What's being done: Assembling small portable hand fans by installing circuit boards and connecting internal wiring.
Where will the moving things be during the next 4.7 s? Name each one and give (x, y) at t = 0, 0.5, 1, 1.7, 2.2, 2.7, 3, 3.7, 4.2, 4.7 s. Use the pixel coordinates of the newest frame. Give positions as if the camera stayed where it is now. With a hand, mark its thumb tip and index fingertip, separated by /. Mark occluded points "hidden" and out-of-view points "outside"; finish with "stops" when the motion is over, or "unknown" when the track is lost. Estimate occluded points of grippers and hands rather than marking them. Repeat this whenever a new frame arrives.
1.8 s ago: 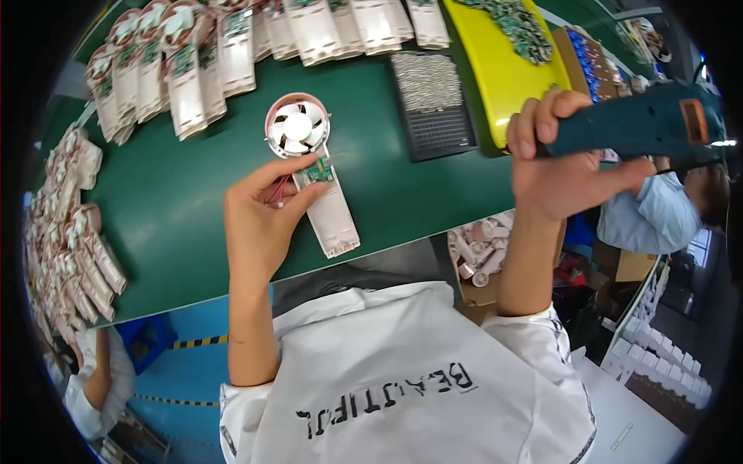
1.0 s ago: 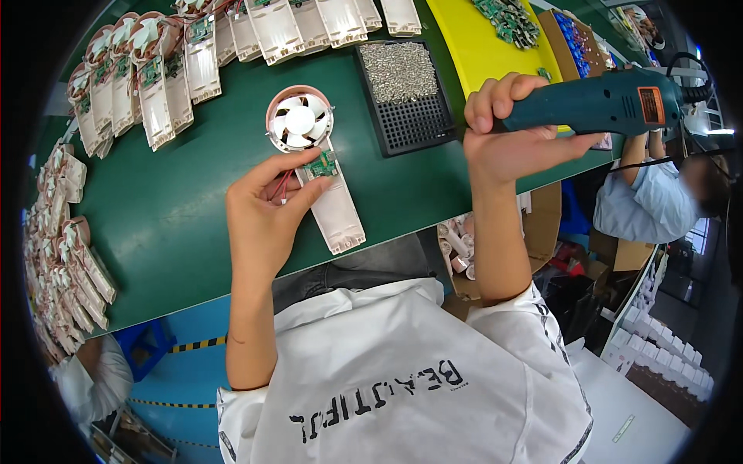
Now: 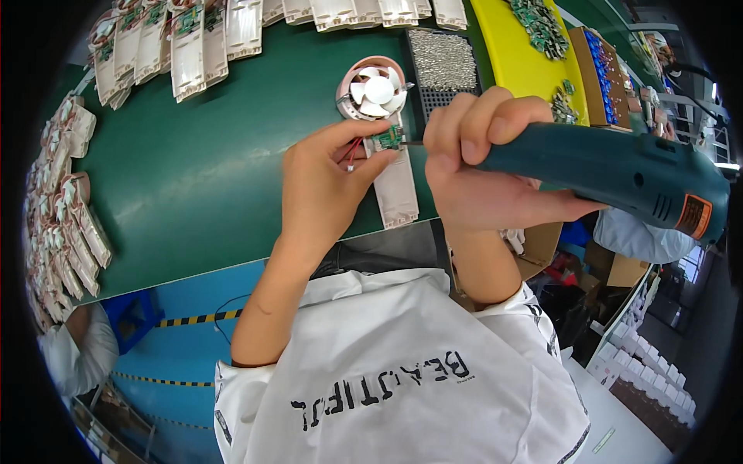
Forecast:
teal electric screwdriver: (604, 166) (590, 157) (472, 104) (527, 59) outside outside outside (601, 36) (566, 65) (531, 94)
pink hand fan body: (385, 140) (386, 138) (386, 155) (459, 93) outside outside outside stops
pink hand fan body: hidden hidden hidden hidden hidden hidden (72, 231) (91, 193) (197, 177) (260, 132)
left hand: (391, 156)/(383, 127) (389, 156)/(382, 126) (386, 169)/(383, 133) (446, 107)/(446, 74) outside (408, 9)/outside (139, 144)/(125, 124) (88, 208)/(84, 192) (187, 196)/(187, 172) (396, 193)/(390, 142)
right hand: (609, 219)/(507, 137) (586, 219)/(456, 127) (423, 156)/(418, 143) (474, 97)/(467, 94) outside outside outside (573, 49)/(566, 63) (560, 98)/(569, 95) (479, 163)/(490, 142)

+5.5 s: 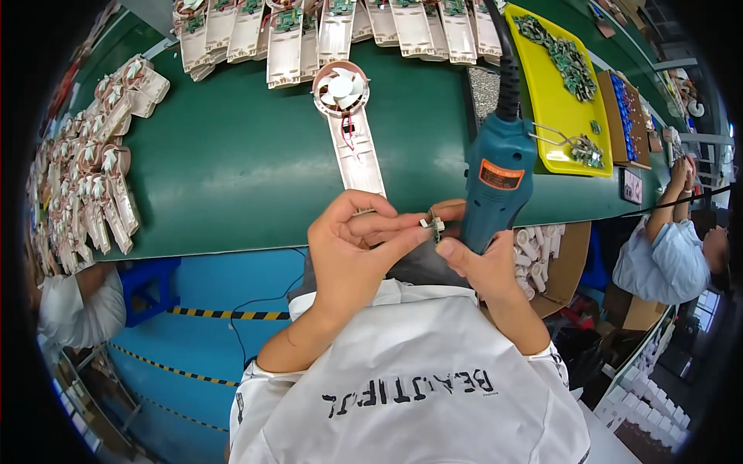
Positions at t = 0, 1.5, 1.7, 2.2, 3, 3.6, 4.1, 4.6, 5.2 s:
teal electric screwdriver: (497, 182) (438, 129) (374, 135) (399, 117) (386, 120) (385, 120) (377, 118) (648, 168) (634, 170)
pink hand fan body: (351, 130) (373, 168) (374, 177) (371, 174) (371, 174) (370, 174) (368, 174) (365, 173) (399, 166)
small green circuit board: (433, 225) (413, 180) (379, 175) (376, 171) (374, 174) (371, 175) (365, 175) (362, 174) (396, 165)
left hand: (416, 232)/(394, 211) (357, 166)/(352, 162) (355, 163)/(349, 159) (355, 165)/(348, 162) (358, 169)/(348, 171) (355, 176)/(347, 166) (371, 185)/(363, 160) (361, 190)/(357, 164) (392, 179)/(389, 155)
right hand: (437, 245)/(437, 213) (417, 198)/(423, 167) (395, 189)/(396, 154) (390, 179)/(402, 154) (381, 168)/(398, 165) (379, 168)/(393, 167) (377, 166)/(390, 158) (664, 219)/(611, 139) (638, 209)/(587, 147)

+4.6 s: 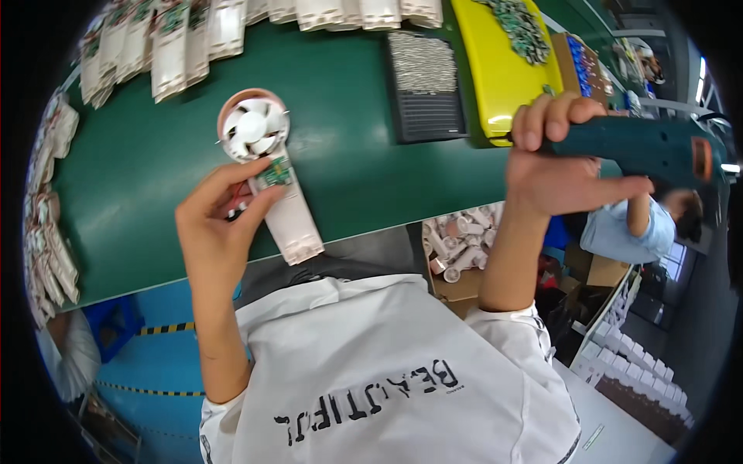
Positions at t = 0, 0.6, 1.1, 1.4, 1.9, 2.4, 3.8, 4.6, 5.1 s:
teal electric screwdriver: (627, 144) (608, 144) (625, 156) (613, 205) (577, 194) (578, 206) (442, 124) (524, 59) (552, 32)
pink hand fan body: (274, 174) (312, 159) (369, 160) (378, 158) (373, 159) (375, 159) (361, 177) (271, 140) (270, 144)
small green circuit board: (274, 174) (311, 157) (370, 159) (379, 157) (374, 159) (375, 158) (365, 176) (272, 139) (273, 144)
left hand: (276, 192)/(267, 163) (309, 175)/(302, 146) (369, 176)/(362, 149) (375, 176)/(372, 145) (373, 176)/(368, 146) (376, 175)/(369, 146) (356, 196)/(353, 158) (260, 146)/(263, 120) (263, 157)/(265, 135)
right hand: (643, 202)/(582, 108) (610, 186)/(548, 116) (624, 196)/(564, 122) (619, 243)/(542, 166) (574, 250)/(471, 158) (572, 264)/(466, 166) (388, 190)/(379, 172) (526, 90)/(553, 84) (371, 7)/outside

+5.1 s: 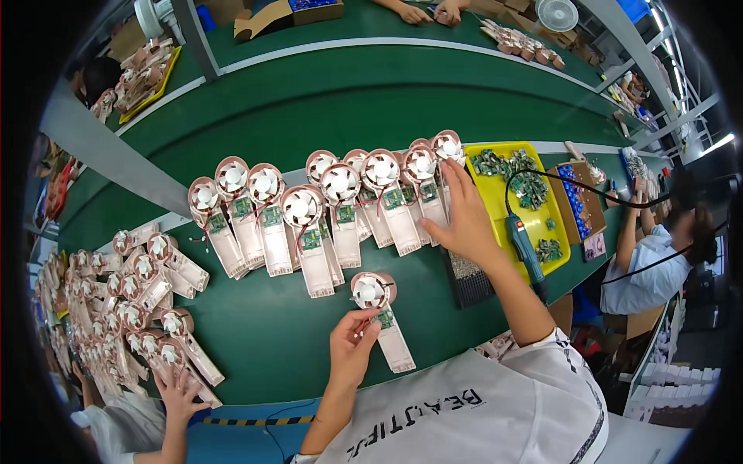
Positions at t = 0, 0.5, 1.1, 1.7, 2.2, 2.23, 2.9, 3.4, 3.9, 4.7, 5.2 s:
pink hand fan body: (453, 168) (453, 168) (448, 166) (453, 163) (463, 135) (461, 130) (386, 58) (353, 34) (357, 34) (367, 35) (367, 35)
pink hand fan body: (383, 319) (382, 322) (383, 312) (384, 312) (365, 280) (361, 267) (310, 50) (318, 41) (325, 40) stops
small green circuit board: (383, 318) (383, 322) (383, 312) (384, 309) (362, 275) (357, 262) (306, 47) (316, 38) hidden hidden hidden
pink hand fan body: (428, 193) (428, 193) (428, 190) (431, 179) (440, 145) (437, 138) (363, 31) (340, 39) (342, 38) stops
pink hand fan body: (392, 201) (392, 201) (392, 201) (392, 201) (392, 201) (392, 201) (392, 201) (392, 201) (392, 201) (370, 195) (373, 197)
left hand: (379, 326)/(377, 313) (378, 325)/(377, 312) (376, 317)/(376, 304) (378, 315)/(376, 301) (358, 281)/(353, 262) (353, 267)/(347, 246) (306, 43)/(308, 39) (317, 37)/(315, 30) (303, 60)/(300, 59) (388, 215)/(367, 182) (379, 212)/(369, 185)
right hand: (426, 219)/(451, 161) (423, 215)/(442, 166) (429, 209)/(427, 182) (437, 200)/(432, 171) (446, 165)/(441, 138) (443, 158)/(439, 131) (369, 38)/(373, 32) (344, 33)/(353, 21) (363, 51)/(368, 47) (406, 193)/(423, 157) (410, 186)/(405, 153)

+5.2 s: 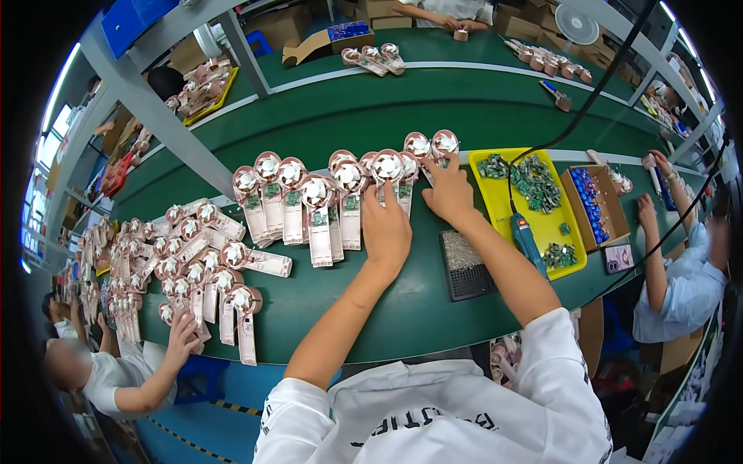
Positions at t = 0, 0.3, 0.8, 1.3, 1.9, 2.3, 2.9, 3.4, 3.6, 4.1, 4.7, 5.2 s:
pink hand fan body: (389, 193) (381, 188) (321, 72) (333, 63) (334, 63) (334, 63) (334, 63) (334, 63) (334, 63) (334, 63) (334, 63) hidden
pair of pink hand fan bodies: (438, 166) (440, 154) (441, 59) (413, 50) (415, 55) (415, 55) (415, 55) (415, 55) (415, 55) (415, 55) (415, 55) hidden
pink hand fan body: (318, 218) (318, 218) (318, 218) (318, 218) (318, 218) (318, 218) (314, 217) (301, 212) (298, 203) (301, 133) (300, 76) (321, 71)
pair of pink hand fan bodies: hidden hidden (381, 187) (381, 187) (381, 187) (381, 187) (377, 180) (390, 175) (399, 175) (429, 140) (464, 59) (441, 61)
left hand: (396, 209)/(386, 182) (389, 204)/(380, 177) (331, 84)/(322, 74) (351, 70)/(335, 59) (321, 159)/(308, 140) (336, 231)/(312, 205) (327, 239)/(314, 209) (315, 237)/(302, 206) (312, 231)/(299, 198) (307, 162)/(301, 130) (304, 83)/(300, 74) (330, 77)/(325, 64)
right hand: (432, 191)/(427, 159) (438, 173)/(431, 145) (431, 76)/(430, 58) (403, 56)/(405, 42) (393, 136)/(410, 115) (365, 208)/(385, 175) (381, 210)/(373, 177) (404, 202)/(387, 174) (414, 198)/(397, 170) (434, 166)/(424, 137) (461, 67)/(463, 52) (435, 65)/(444, 48)

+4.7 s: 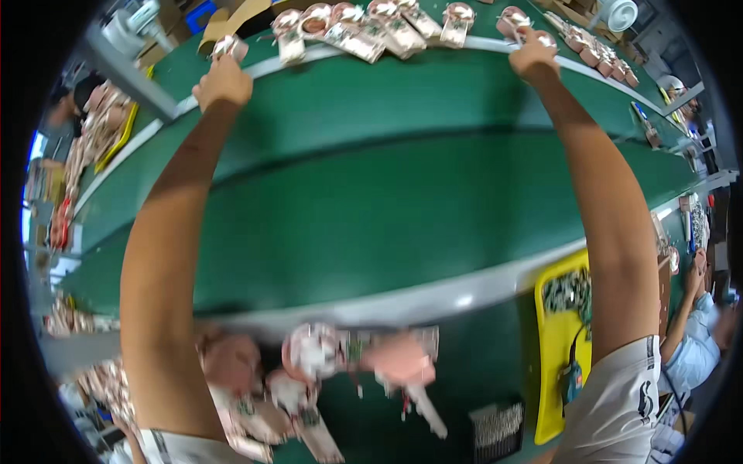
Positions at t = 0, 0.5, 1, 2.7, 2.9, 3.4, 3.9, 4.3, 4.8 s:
pink hand fan body: (226, 65) (262, 50) hidden (253, 52) stops
pair of pink hand fan bodies: (528, 41) (483, 32) stops
pink hand fan body: (413, 380) (413, 380) (413, 380) (314, 242) (330, 290) (448, 323) (441, 351) (437, 376) (436, 354)
pink hand fan body: (354, 350) (354, 350) (354, 350) (346, 287) (363, 307) (403, 347) (403, 347) (400, 350) (398, 322)
pink hand fan body: (308, 418) (308, 418) (308, 418) (303, 381) (307, 382) (303, 384) (305, 381) (308, 381) (319, 379)
left hand: (239, 73)/(233, 55) (285, 56)/(277, 32) (323, 417)/(272, 392) (325, 392)/(294, 376) (329, 392)/(298, 376) (327, 395)/(297, 379) (332, 391)/(299, 375) (335, 390)/(302, 375) (338, 386)/(307, 371)
right hand: (517, 50)/(521, 26) (470, 36)/(487, 12) (415, 378)/(461, 305) (332, 248)/(326, 216) (349, 289)/(341, 262) (449, 321)/(459, 293) (421, 353)/(446, 318) (391, 381)/(422, 335) (424, 351)/(395, 327)

